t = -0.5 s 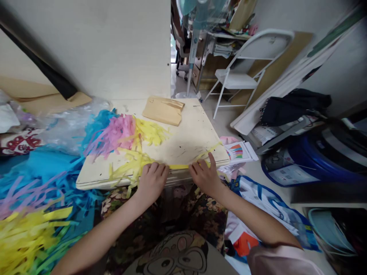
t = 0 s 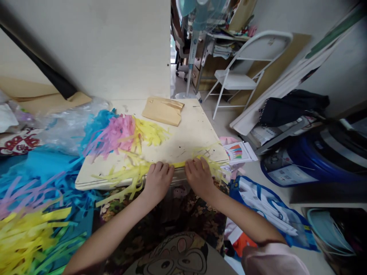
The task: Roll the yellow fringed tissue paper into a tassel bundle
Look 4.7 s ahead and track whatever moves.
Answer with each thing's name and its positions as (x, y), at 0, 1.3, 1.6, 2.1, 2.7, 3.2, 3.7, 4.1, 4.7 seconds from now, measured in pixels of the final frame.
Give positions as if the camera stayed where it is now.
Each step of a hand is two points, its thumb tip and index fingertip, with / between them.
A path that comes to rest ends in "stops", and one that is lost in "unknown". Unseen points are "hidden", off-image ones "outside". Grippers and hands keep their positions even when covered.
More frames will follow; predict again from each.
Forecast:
yellow fringed tissue paper: (179, 165) (179, 164) (178, 164) (178, 163) (179, 164) (176, 164) (172, 164) (170, 165) (175, 165)
left hand: (170, 171)/(171, 170) (166, 164)/(162, 168) (166, 163)/(161, 168) (166, 162)/(160, 168) (167, 161)/(168, 165) (166, 175)/(172, 165) (167, 178)/(173, 166) (165, 178)/(169, 169) (163, 178)/(166, 166)
right hand: (187, 169)/(185, 163) (193, 162)/(197, 163) (193, 160)/(196, 163) (193, 159)/(196, 162) (189, 157)/(189, 158) (185, 169)/(183, 166) (175, 161)/(186, 161) (174, 160)/(186, 158) (191, 157)/(192, 157)

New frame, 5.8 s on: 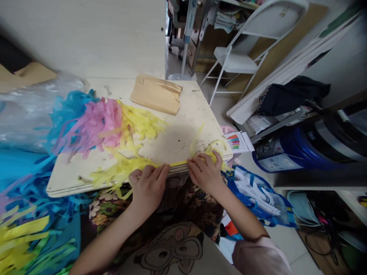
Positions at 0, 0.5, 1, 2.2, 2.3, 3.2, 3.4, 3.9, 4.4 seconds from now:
yellow fringed tissue paper: (177, 163) (183, 222) (189, 217) (183, 198) (182, 199) (195, 218) (197, 217) (175, 205) (154, 210)
left hand: (164, 172)/(168, 166) (171, 220)/(189, 225) (185, 200)/(187, 194) (184, 184)/(182, 184) (184, 187)/(180, 186) (179, 205)/(179, 207) (178, 203)/(181, 201) (134, 185)/(135, 175) (136, 204)/(136, 211)
right hand: (192, 164)/(188, 162) (204, 197)/(203, 204) (190, 196)/(189, 194) (183, 183)/(183, 185) (183, 186)/(185, 189) (187, 208)/(191, 210) (189, 206)/(192, 209) (168, 192)/(170, 195) (159, 210)/(154, 203)

